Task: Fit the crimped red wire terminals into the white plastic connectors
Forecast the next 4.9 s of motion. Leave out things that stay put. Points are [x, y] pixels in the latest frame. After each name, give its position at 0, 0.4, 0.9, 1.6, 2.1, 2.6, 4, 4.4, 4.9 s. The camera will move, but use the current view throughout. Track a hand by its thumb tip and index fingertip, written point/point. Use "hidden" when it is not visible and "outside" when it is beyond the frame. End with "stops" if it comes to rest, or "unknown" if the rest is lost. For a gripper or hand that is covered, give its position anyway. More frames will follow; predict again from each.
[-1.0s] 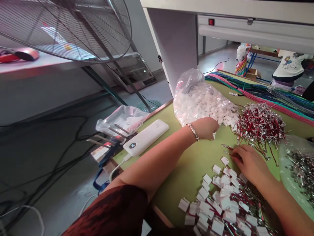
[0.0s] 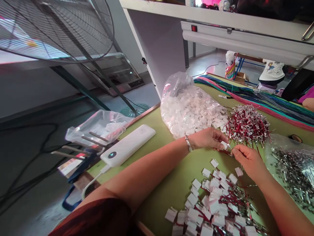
white plastic connector: [225, 146] [225, 151] [225, 158] hidden hidden hidden hidden hidden hidden
red wire with crimped terminals: hidden hidden hidden [226, 148] [234, 145] [231, 147] hidden hidden hidden
white plastic connector: hidden hidden hidden hidden hidden hidden hidden [215, 125] [225, 140]
left hand: [226, 151]/[229, 146] [226, 157]/[228, 151] [223, 159]/[228, 151] [206, 136]/[210, 135] [223, 135]/[222, 133] [227, 137]/[225, 136] [205, 130]/[207, 130] [214, 128]/[217, 129] [226, 137]/[226, 138]
right hand: [233, 150]/[234, 159] [231, 154]/[232, 162] [228, 159]/[234, 173] [229, 150]/[229, 153] [233, 147]/[233, 155] [232, 150]/[233, 157] [230, 153]/[230, 153] [234, 148]/[234, 151] [232, 149]/[231, 152]

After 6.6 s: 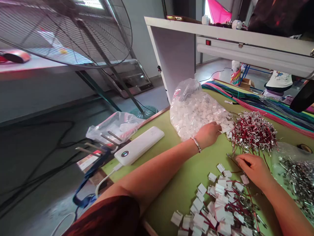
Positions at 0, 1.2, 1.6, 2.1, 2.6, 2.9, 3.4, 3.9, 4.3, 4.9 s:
white plastic connector: hidden [226, 139] [231, 147] [233, 156] hidden hidden hidden hidden hidden hidden
red wire with crimped terminals: [234, 158] [235, 156] [238, 153] [237, 157] hidden hidden hidden hidden hidden hidden
red wire with crimped terminals: hidden hidden hidden hidden hidden hidden hidden [263, 160] [260, 163] [241, 149]
left hand: [219, 132]/[221, 133] [229, 137]/[227, 137] [236, 144]/[234, 146] [238, 157]/[234, 157] [230, 156]/[229, 160] [235, 165]/[230, 170] [245, 194]/[248, 204] [241, 166]/[241, 170] [248, 170]/[256, 164] [236, 147]/[236, 152]
right hand: [237, 160]/[235, 164] [237, 159]/[237, 162] [241, 155]/[240, 158] [240, 158]/[238, 163] [231, 172]/[231, 182] [273, 148]/[272, 154] [266, 152]/[265, 158] [264, 160]/[267, 167] [256, 156]/[259, 162] [283, 158]/[285, 164]

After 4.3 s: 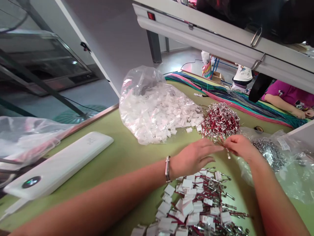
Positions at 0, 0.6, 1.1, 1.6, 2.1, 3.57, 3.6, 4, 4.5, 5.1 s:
red wire with crimped terminals: [226, 149] [208, 139] [208, 146] [211, 152] [212, 156] [208, 162] [206, 161] [214, 152] stops
small metal terminal: hidden hidden [231, 148] [215, 152] [214, 156] hidden hidden hidden hidden hidden
white plastic connector: hidden hidden hidden hidden hidden hidden hidden [197, 133] [204, 147] [209, 152]
left hand: [214, 158]/[221, 150] [203, 139]/[204, 143] [209, 147]/[209, 152] [209, 152]/[209, 158] [209, 155]/[210, 159] [182, 139]/[185, 139] [182, 139]/[185, 139] [196, 137]/[197, 139] [206, 145]/[207, 144] [210, 155]/[211, 153]
right hand: [223, 143]/[225, 148] [244, 140]/[246, 145] [232, 148]/[231, 151] [216, 155]/[214, 159] [216, 156]/[215, 162] [213, 156]/[213, 157] [211, 157]/[211, 158] [217, 154]/[216, 157] [213, 154]/[213, 160] [212, 157]/[215, 163]

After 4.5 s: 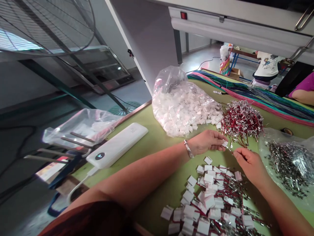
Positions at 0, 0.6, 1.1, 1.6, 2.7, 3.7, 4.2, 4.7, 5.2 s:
white plastic connector: [225, 144] [230, 150] [230, 151] hidden hidden hidden hidden hidden hidden
white plastic connector: hidden hidden hidden hidden [221, 135] [222, 138] [222, 140] [225, 141] [228, 144]
red wire with crimped terminals: hidden hidden hidden hidden hidden hidden [241, 142] [243, 147] [233, 147]
small metal terminal: hidden hidden hidden hidden hidden [260, 146] [262, 149] [264, 153] hidden
left hand: [228, 143]/[228, 142] [231, 153]/[232, 152] [231, 150]/[233, 149] [211, 132]/[215, 132] [225, 132]/[223, 135] [223, 136]/[223, 136] [222, 137]/[224, 138] [226, 141]/[227, 139] [229, 143]/[230, 142]
right hand: [234, 152]/[234, 159] [233, 155]/[235, 162] [232, 155]/[233, 164] [227, 167]/[230, 178] [268, 147]/[268, 148] [260, 147]/[258, 148] [244, 142]/[241, 145] [264, 138]/[255, 145] [234, 151]/[231, 143]

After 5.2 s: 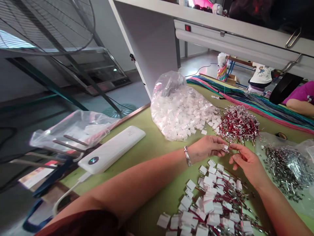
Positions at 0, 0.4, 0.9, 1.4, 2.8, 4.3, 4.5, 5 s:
white plastic connector: [226, 148] [224, 146] [227, 149] [227, 148] hidden hidden hidden [208, 156]
red wire with crimped terminals: [231, 151] [232, 154] [232, 154] [232, 154] [233, 151] [231, 162] [234, 172] [219, 161]
small metal terminal: hidden hidden hidden hidden hidden hidden [250, 177] [233, 164]
left hand: [227, 147]/[228, 146] [226, 146]/[226, 145] [228, 148]/[228, 147] [228, 148]/[228, 147] [221, 154]/[233, 148] [227, 161]/[224, 162] [231, 170]/[222, 171] [219, 137]/[216, 139]
right hand: [232, 155]/[229, 147] [233, 153]/[232, 159] [232, 155]/[235, 164] [232, 156]/[235, 164] [233, 150]/[228, 158] [233, 159]/[233, 165] [264, 158]/[271, 167] [267, 160]/[271, 166]

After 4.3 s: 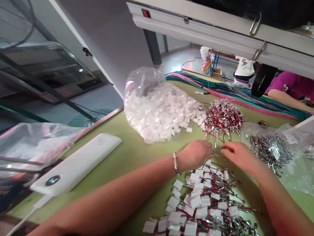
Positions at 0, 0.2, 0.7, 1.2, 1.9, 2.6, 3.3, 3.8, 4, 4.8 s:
red wire with crimped terminals: [216, 155] [219, 164] [203, 156] [203, 156] [203, 156] [203, 156] [203, 156] hidden hidden hidden
small metal terminal: hidden [224, 168] [208, 158] [208, 158] [208, 158] [208, 158] [208, 158] hidden hidden hidden
red wire with crimped terminals: hidden hidden hidden hidden [218, 142] [229, 138] [219, 145] [217, 148] stops
white plastic connector: hidden hidden hidden hidden hidden hidden [205, 139] [212, 148] [212, 149] hidden
left hand: [212, 154]/[210, 156] [216, 163]/[208, 165] [203, 133]/[200, 135] [199, 139]/[196, 143] [212, 147]/[206, 150] [188, 129]/[191, 130] [206, 136]/[207, 136] [214, 146]/[213, 148] [215, 148]/[214, 149] [211, 152]/[220, 147]
right hand: [218, 152]/[219, 157] [247, 146]/[254, 153] [251, 147]/[255, 152] [248, 141]/[252, 147] [225, 139]/[222, 140] [231, 135]/[230, 140] [220, 146]/[220, 151] [218, 150]/[219, 156] [218, 149]/[217, 154] [215, 149]/[216, 156]

